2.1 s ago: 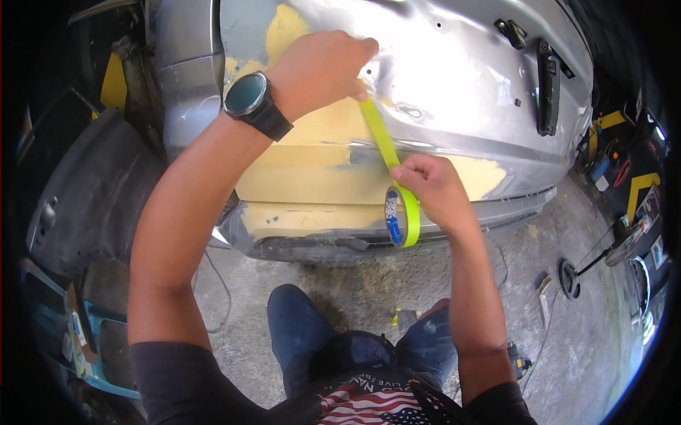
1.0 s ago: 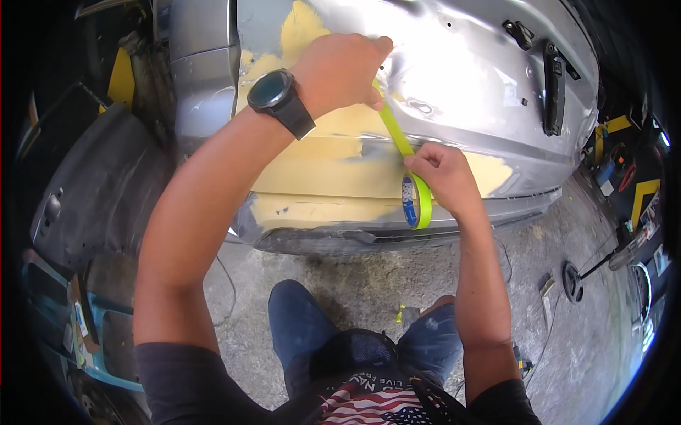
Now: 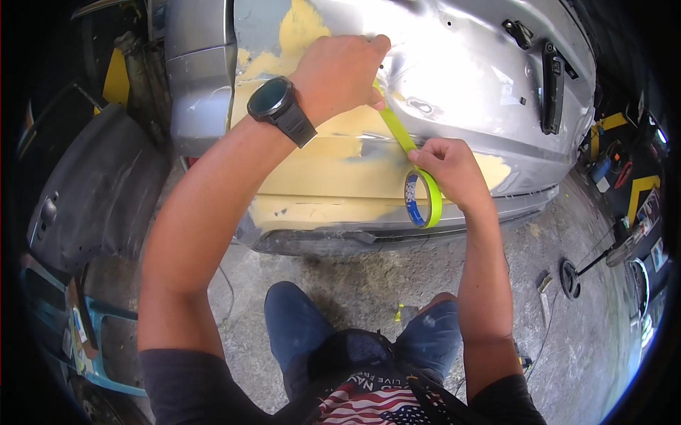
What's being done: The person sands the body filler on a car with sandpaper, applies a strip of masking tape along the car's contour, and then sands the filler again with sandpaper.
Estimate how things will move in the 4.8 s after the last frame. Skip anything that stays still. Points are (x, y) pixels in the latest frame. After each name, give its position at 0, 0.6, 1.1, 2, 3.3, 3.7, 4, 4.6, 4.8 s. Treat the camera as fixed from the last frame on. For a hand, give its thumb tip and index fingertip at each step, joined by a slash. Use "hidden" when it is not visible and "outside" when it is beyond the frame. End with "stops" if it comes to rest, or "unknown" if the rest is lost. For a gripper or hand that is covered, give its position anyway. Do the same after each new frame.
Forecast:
strip of yellow-green masking tape: (395, 124) (397, 125) (399, 128) (401, 130) (405, 129) (405, 131) stops
left hand: (379, 100)/(371, 58) (379, 103)/(371, 60) (381, 106)/(371, 61) (381, 110)/(372, 66) (385, 114)/(376, 66) (387, 114)/(375, 66) (389, 118)/(378, 68) (392, 123)/(384, 37) (395, 126)/(386, 35)
right hand: (413, 155)/(421, 168) (416, 153)/(425, 166) (415, 154)/(427, 168) (415, 168)/(427, 172) (435, 149)/(439, 159) (430, 152)/(437, 161) (433, 148)/(441, 157) (440, 145)/(444, 153) (440, 146)/(445, 154)

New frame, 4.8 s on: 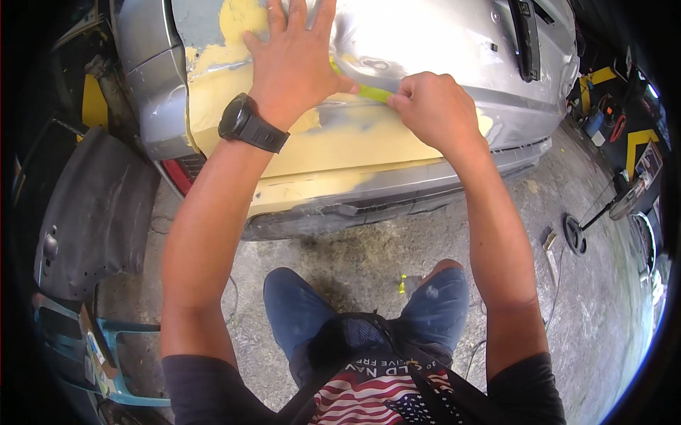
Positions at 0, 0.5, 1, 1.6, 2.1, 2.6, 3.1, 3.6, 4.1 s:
roll of yellow-green masking tape: hidden hidden (428, 127) (428, 124) (430, 123) (432, 128) (432, 123) (433, 118) (435, 109)
right hand: (402, 103)/(410, 111) (400, 98)/(413, 107) (404, 93)/(413, 96) (405, 94)/(412, 96) (408, 94)/(415, 96) (409, 96)/(416, 99) (411, 92)/(418, 93) (413, 90)/(419, 89) (413, 87)/(414, 80)

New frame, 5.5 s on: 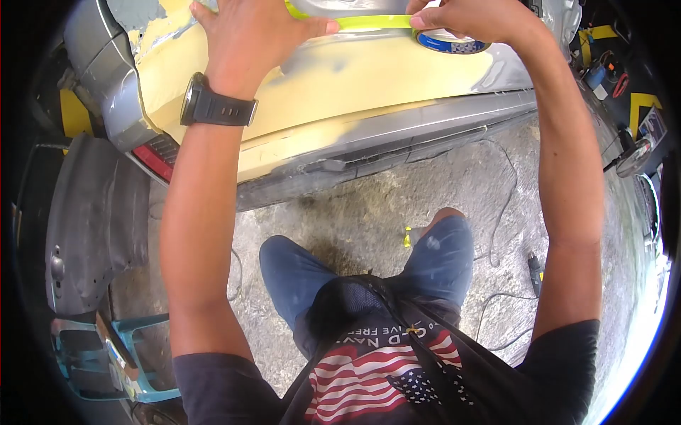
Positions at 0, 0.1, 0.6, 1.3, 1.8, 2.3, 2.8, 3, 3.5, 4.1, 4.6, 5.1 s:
strip of yellow-green masking tape: (351, 22) (349, 23) (350, 23) (348, 24) (384, 22) (360, 20) (361, 22) (361, 22) (360, 23) (332, 30) (333, 31) (343, 25)
right hand: (419, 25)/(421, 19) (421, 24)/(422, 19) (423, 8)/(421, 10) (416, 4)/(413, 7) (408, 4)/(404, 5) (439, 19)/(445, 15) (455, 24)/(463, 25) (451, 25)/(459, 23) (451, 24)/(457, 20) (454, 23)/(456, 22) (442, 23)/(456, 22) (464, 21)/(458, 23)

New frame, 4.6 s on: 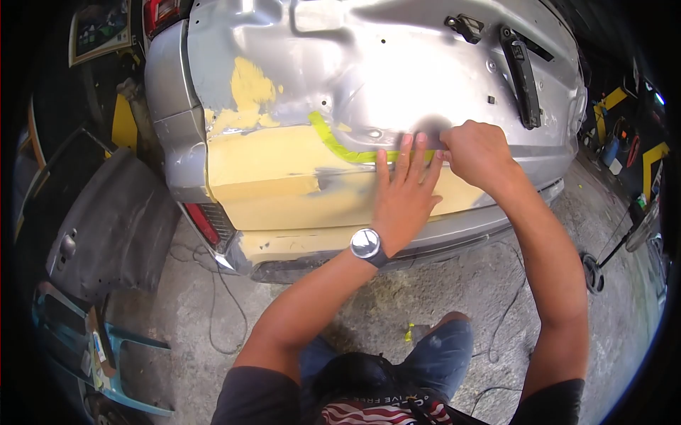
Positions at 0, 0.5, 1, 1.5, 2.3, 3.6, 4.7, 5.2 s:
strip of yellow-green masking tape: (362, 157) (369, 157) (369, 156) (389, 156) (372, 155) (376, 160) stops
left hand: (437, 198)/(438, 156) (358, 193)/(342, 153) (359, 191)/(340, 154) (359, 190)/(357, 158) (359, 192)/(339, 154) (358, 193)/(349, 159) (360, 192)/(362, 164) (363, 191)/(366, 163)
right hand: (447, 153)/(458, 151) (464, 151)/(460, 152) (459, 153)/(458, 150) (459, 151)/(455, 151) (457, 149)/(452, 148) (461, 174)/(468, 171) (458, 162)/(468, 161) (457, 157)/(469, 157)

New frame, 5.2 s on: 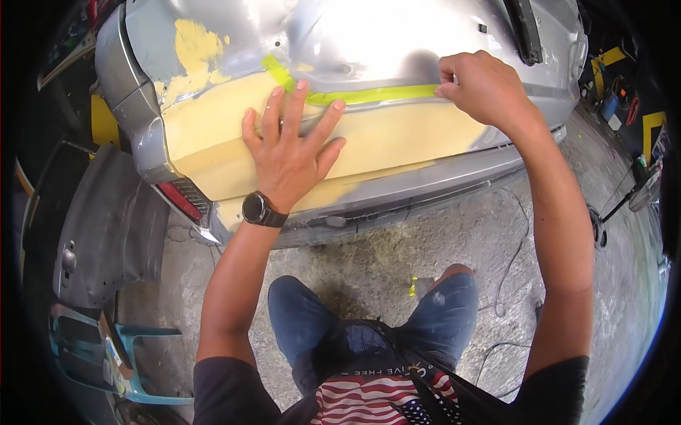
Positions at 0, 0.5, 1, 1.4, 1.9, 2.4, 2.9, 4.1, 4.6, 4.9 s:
left hand: (337, 138)/(336, 105) (338, 137)/(346, 103) (336, 137)/(346, 104) (337, 139)/(346, 103) (352, 138)/(357, 100) (424, 132)/(427, 96) (426, 126)/(427, 97) (332, 138)/(297, 85) (334, 136)/(300, 80) (368, 157)/(337, 106)
right hand: (447, 91)/(462, 90) (447, 88)/(461, 88) (445, 88)/(459, 90) (447, 88)/(458, 90) (444, 88)/(452, 87) (450, 89)/(458, 90) (448, 92)/(451, 89) (395, 299)/(396, 295) stops

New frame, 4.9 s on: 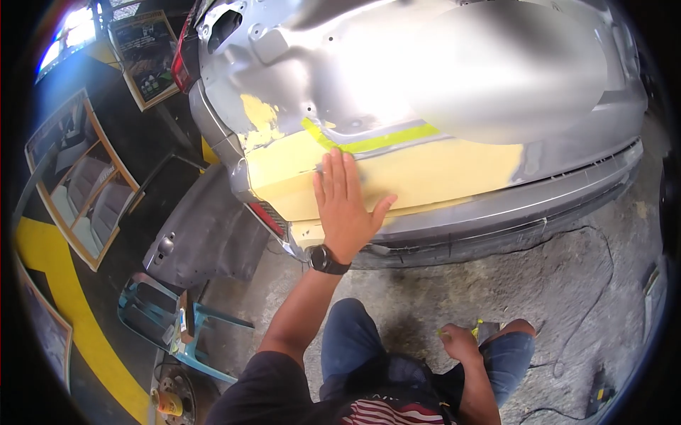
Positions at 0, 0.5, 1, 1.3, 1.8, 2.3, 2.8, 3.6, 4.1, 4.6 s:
roll of yellow-green masking tape: (443, 336) (438, 340) (434, 343) (433, 342) (435, 348) (435, 350) (567, 332) (521, 345) stops
left hand: (389, 195)/(351, 154) (379, 198)/(344, 158) (335, 178)/(299, 145) (404, 284)/(412, 269) (327, 309)/(328, 312) (323, 340)/(337, 347) (319, 353)/(332, 361) unknown
right hand: (441, 337)/(444, 331) (437, 343)/(445, 324) (429, 349)/(438, 329) (434, 349)/(438, 332) (438, 352)/(440, 346) (438, 355)/(439, 347) (563, 339)/(568, 330) (498, 335)/(512, 330) (495, 337)/(509, 330) (492, 334)/(501, 330)

